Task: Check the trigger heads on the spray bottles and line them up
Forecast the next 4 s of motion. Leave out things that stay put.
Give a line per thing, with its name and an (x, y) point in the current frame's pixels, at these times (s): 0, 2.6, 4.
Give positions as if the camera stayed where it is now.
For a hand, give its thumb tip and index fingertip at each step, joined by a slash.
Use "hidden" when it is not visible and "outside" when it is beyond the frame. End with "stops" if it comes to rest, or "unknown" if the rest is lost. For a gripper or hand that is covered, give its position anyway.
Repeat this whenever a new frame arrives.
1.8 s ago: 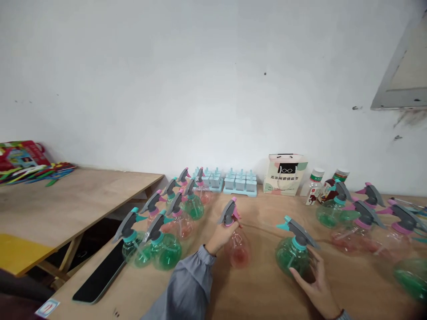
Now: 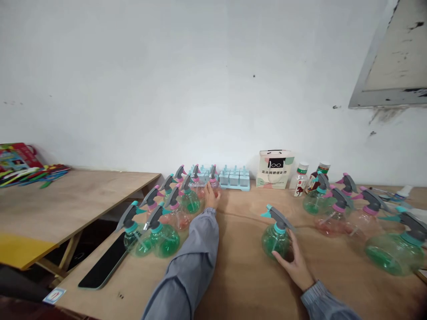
green spray bottle: (277, 237) hidden (234, 246)
pink spray bottle: (333, 218) (284, 234) (285, 235)
right hand: (274, 248)/(286, 228) (275, 239)/(288, 223) (276, 239)/(289, 223)

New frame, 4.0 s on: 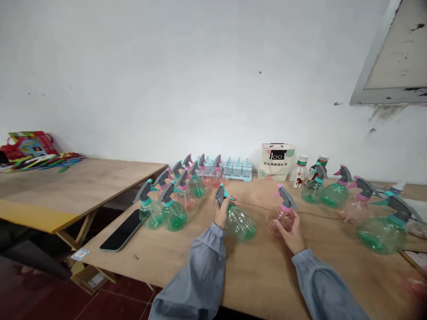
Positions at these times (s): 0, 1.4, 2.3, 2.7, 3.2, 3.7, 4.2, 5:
green spray bottle: (238, 219) (236, 219) (213, 203) (212, 190) (213, 182) stops
pink spray bottle: (283, 218) (283, 217) (282, 217) (282, 217) (280, 220) (251, 222) (239, 223) (243, 225)
green spray bottle: (312, 188) (312, 188) (312, 188) (312, 188) (312, 188) (312, 188) (313, 186) (289, 219)
left hand: (233, 196)/(233, 197) (239, 201)/(236, 198) (218, 206)/(209, 196) (215, 191)/(207, 181) (221, 186)/(210, 178) (261, 213)/(251, 194) (247, 207)/(240, 189) (243, 200)/(244, 191)
right hand: (275, 221)/(287, 209) (275, 221)/(287, 209) (274, 221)/(286, 209) (274, 221)/(285, 209) (275, 222)/(284, 210) (279, 215)/(289, 202) (304, 181)/(320, 182) (281, 223)/(295, 211)

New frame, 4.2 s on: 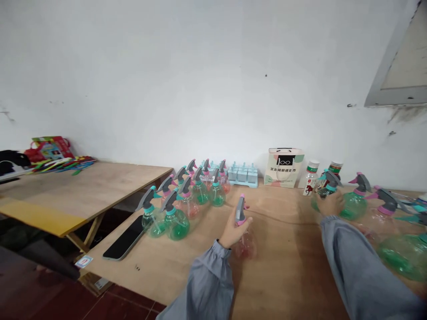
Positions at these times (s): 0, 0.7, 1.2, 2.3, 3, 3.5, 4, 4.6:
pink spray bottle: (244, 236) (248, 239) (253, 236) (251, 241) (251, 240) (235, 222) (210, 209) (207, 205)
green spray bottle: (325, 195) (299, 234) (295, 233) stops
left hand: (253, 219)/(245, 198) (248, 212)/(249, 201) (251, 208)/(250, 210) (248, 211)/(250, 210) (247, 211)/(248, 210) (242, 209)/(239, 207) (218, 200)/(213, 192) (215, 207)/(204, 198)
right hand: (315, 190)/(333, 191) (290, 237)/(305, 224) (290, 237)/(300, 223) stops

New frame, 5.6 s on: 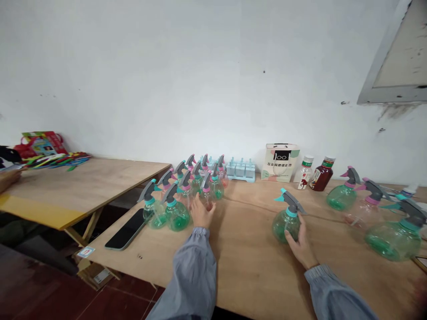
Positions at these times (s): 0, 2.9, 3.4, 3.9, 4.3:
green spray bottle: (287, 221) (248, 231) (244, 222) (246, 225) (250, 226)
left hand: (212, 203)/(198, 192) (256, 218)/(249, 200) (249, 207)/(243, 188) (251, 208)/(251, 195) (255, 210)/(255, 198)

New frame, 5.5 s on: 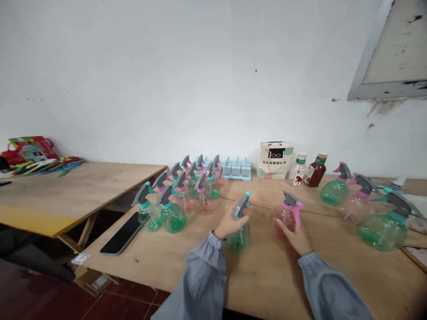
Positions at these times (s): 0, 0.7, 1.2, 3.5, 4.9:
green spray bottle: (239, 229) (190, 219) (193, 217) stops
pink spray bottle: (286, 216) (285, 216) hidden (240, 223) (247, 226)
green spray bottle: (384, 227) (384, 227) (384, 227) hidden (290, 218)
left hand: (250, 213)/(250, 204) (195, 204)/(187, 201) (198, 209)/(182, 203) (244, 207)/(243, 209) (253, 209)/(248, 210)

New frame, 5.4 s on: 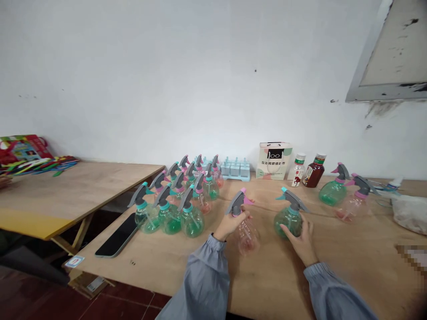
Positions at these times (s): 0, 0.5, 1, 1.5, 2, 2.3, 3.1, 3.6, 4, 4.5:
pink spray bottle: (246, 228) (230, 210) (230, 207) (231, 182) (229, 175) stops
green spray bottle: (289, 219) (288, 219) (288, 218) (286, 219) (283, 220) (262, 216) (240, 224) (245, 235) (247, 236) (247, 242)
pink spray bottle: (354, 204) (354, 204) (354, 204) (354, 204) (354, 204) (354, 204) (353, 202) (297, 216) (293, 216) (290, 217)
left hand: (251, 211)/(246, 211) (241, 198)/(228, 185) (237, 211)/(218, 198) (235, 189)/(225, 179) (237, 182)/(226, 173) (265, 212)/(255, 190) (244, 211)/(239, 193) (245, 212)/(243, 208) (248, 213)/(246, 210) (252, 219)/(251, 209)
right hand: (282, 224)/(296, 211) (282, 224)/(296, 211) (281, 223)/(295, 210) (280, 224)/(293, 212) (276, 226)/(291, 214) (259, 232)/(269, 212) (332, 203)/(367, 212) (283, 224)/(305, 214) (282, 223)/(300, 215) (280, 225)/(297, 215)

